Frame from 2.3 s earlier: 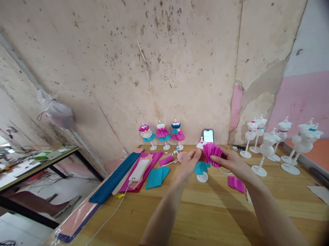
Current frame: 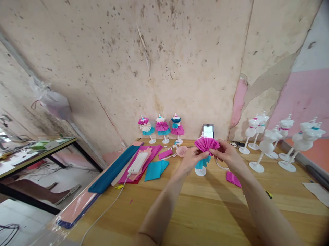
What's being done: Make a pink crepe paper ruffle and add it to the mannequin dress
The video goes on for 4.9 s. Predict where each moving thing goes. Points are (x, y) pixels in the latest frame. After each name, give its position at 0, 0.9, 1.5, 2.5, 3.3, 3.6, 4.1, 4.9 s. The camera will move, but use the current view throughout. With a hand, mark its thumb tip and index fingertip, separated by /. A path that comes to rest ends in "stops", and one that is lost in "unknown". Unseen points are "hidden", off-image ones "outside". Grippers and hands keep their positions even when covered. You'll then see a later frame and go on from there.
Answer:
pleated pink crepe paper ruffle: (207, 144) (208, 144) (201, 143) (211, 142) (214, 146) (212, 145) stops
left hand: (209, 153)/(209, 153) (210, 151)/(210, 153) (199, 150)/(202, 145) (205, 147)/(206, 147) (208, 150)/(205, 146) (206, 150)/(207, 144) (201, 145)/(200, 144) (207, 152)/(201, 140)
right hand: (211, 149)/(213, 149) (210, 148)/(212, 147) (200, 154)/(203, 143) (210, 146)/(209, 146) (209, 149)/(209, 148) (210, 148)/(209, 146) (211, 146)/(211, 144) (211, 147)/(213, 150)

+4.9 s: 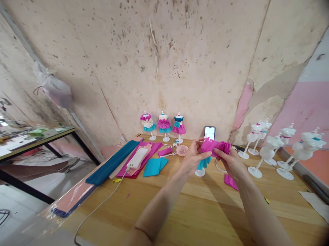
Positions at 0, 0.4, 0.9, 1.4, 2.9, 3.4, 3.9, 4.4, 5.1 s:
left hand: (211, 153)/(205, 141) (205, 147)/(201, 137) (207, 149)/(202, 138) (207, 151)/(203, 138) unknown

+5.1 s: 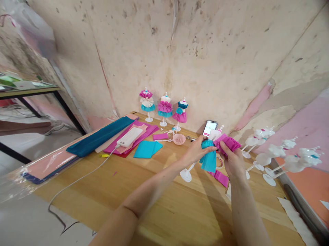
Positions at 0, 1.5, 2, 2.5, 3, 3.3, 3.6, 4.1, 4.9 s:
left hand: (217, 148)/(210, 139) (212, 143)/(210, 141) (210, 140)/(211, 144) (210, 140)/(211, 143) (211, 141)/(211, 143) (213, 144)/(211, 142) (212, 143)/(210, 141) (210, 141)/(210, 140) (212, 144)/(211, 142)

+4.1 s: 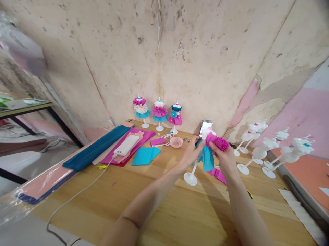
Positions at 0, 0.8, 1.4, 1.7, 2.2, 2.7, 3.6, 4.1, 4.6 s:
right hand: (212, 144)/(213, 147) (212, 143)/(212, 143) (210, 144)/(213, 144) (212, 144)/(212, 143) (212, 144)/(212, 146) (211, 143)/(211, 142) (210, 143)/(215, 141) (209, 145)/(213, 151) (210, 145)/(210, 145)

